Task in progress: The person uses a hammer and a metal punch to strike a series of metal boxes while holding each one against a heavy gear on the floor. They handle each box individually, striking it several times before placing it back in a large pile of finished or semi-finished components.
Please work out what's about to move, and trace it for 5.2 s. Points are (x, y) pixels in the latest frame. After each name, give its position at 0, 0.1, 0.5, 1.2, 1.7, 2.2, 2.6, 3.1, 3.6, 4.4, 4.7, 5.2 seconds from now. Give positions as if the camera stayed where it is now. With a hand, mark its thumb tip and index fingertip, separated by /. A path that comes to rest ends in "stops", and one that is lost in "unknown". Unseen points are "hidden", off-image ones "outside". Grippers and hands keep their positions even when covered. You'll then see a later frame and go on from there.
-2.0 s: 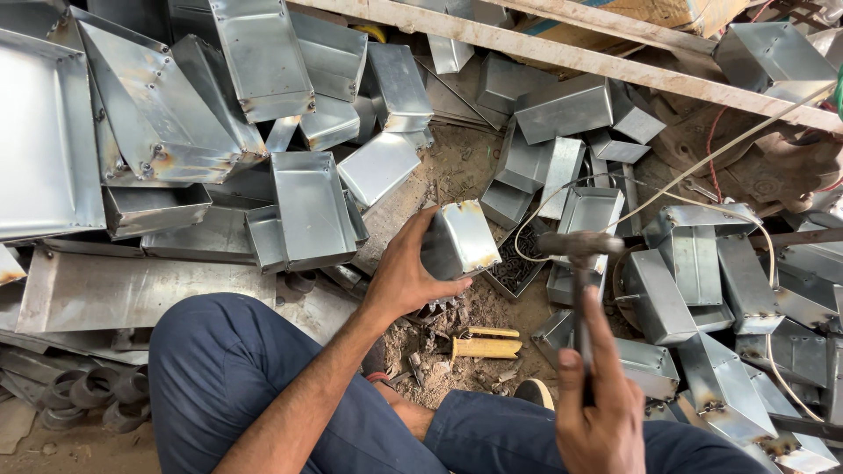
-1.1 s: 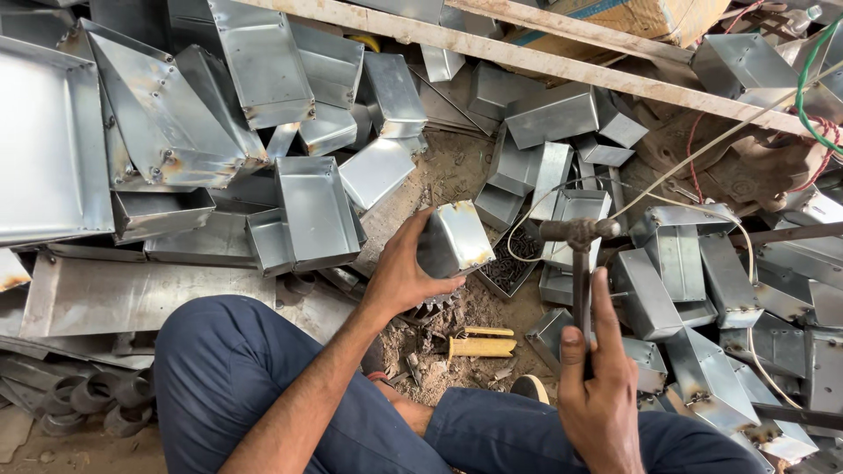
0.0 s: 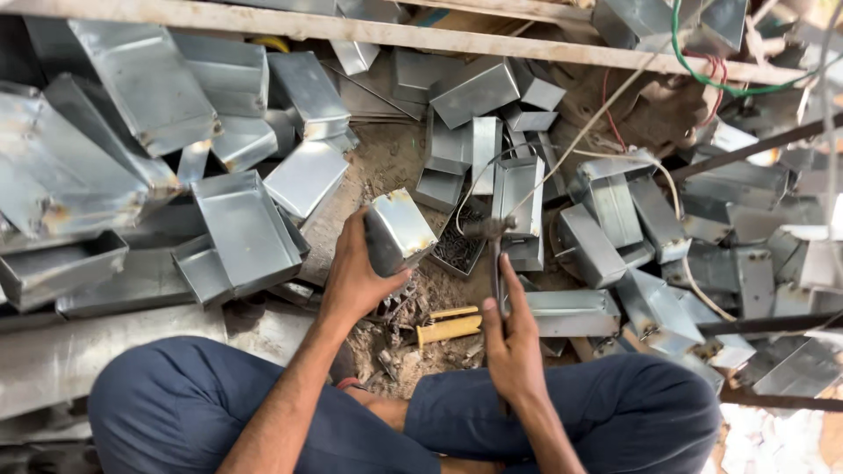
small sheet-metal box: (398, 232) (403, 234) (419, 244) (414, 244) (417, 242) (401, 236) (421, 262) (408, 250) (408, 247) (401, 237) stops
ball-peen hammer: (497, 274) (491, 291) (465, 312) (462, 314) (502, 308) (452, 363) (451, 365) (482, 342) (483, 311) (543, 264) (466, 290) (521, 256)
left hand: (410, 277)/(364, 208) (416, 278)/(372, 211) (442, 274)/(389, 207) (441, 272)/(414, 220) (422, 266)/(422, 213) (402, 266)/(413, 203) (431, 258)/(425, 214) (443, 281)/(417, 218) (425, 283)/(411, 208) (419, 277)/(405, 204) stops
right hand: (488, 299)/(510, 254) (476, 310)/(500, 266) (457, 331)/(473, 289) (450, 339)/(470, 297) (486, 321)/(494, 303) (450, 392)/(458, 381) (446, 392)/(449, 385) (477, 366)/(475, 350) (481, 343)/(492, 300) (513, 319)/(530, 269) (477, 341)/(480, 289) (507, 314)/(531, 265)

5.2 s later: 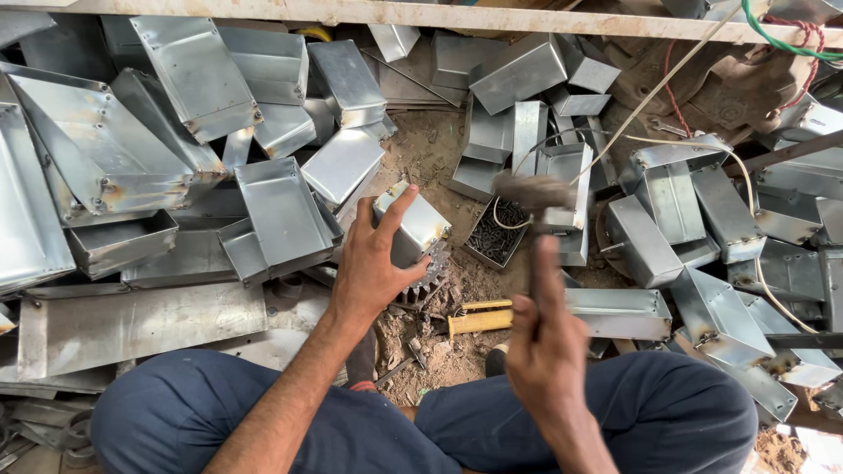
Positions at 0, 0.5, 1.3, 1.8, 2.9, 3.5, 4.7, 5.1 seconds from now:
ball-peen hammer: (536, 240) (534, 242) (564, 266) (510, 290) (510, 283) (549, 252) (487, 267) (516, 299)
left hand: (431, 266)/(414, 187) (430, 264)/(417, 185) (435, 261)/(370, 174) (429, 258)/(374, 188) (428, 260)/(379, 193) (425, 263)/(387, 195) (418, 270)/(386, 200) (427, 270)/(393, 193)
right hand: (519, 301)/(545, 249) (514, 303)/(536, 249) (540, 331)/(565, 280) (506, 328)/(518, 280) (509, 327)/(524, 280) (534, 308)/(547, 270) (508, 318)/(514, 278) (523, 332)/(523, 297)

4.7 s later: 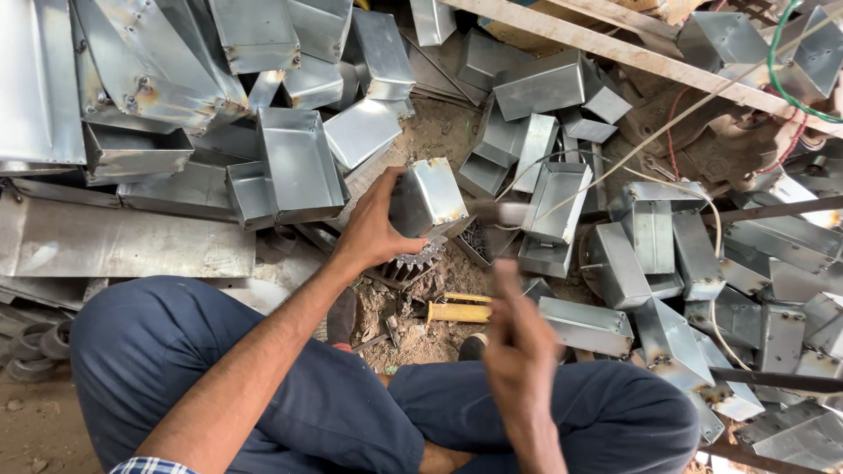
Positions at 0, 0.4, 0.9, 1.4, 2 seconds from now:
ball-peen hammer: (501, 250) (513, 292) (529, 293) (514, 291) (516, 292)
left hand: (423, 247)/(406, 173) (433, 248)/(414, 167) (398, 188)/(438, 196) (431, 236)/(424, 187) (438, 257)/(423, 160)
right hand: (510, 302)/(525, 264) (514, 323)/(519, 292) (540, 307)/(526, 290) (524, 316)/(516, 297) (502, 322)/(529, 288)

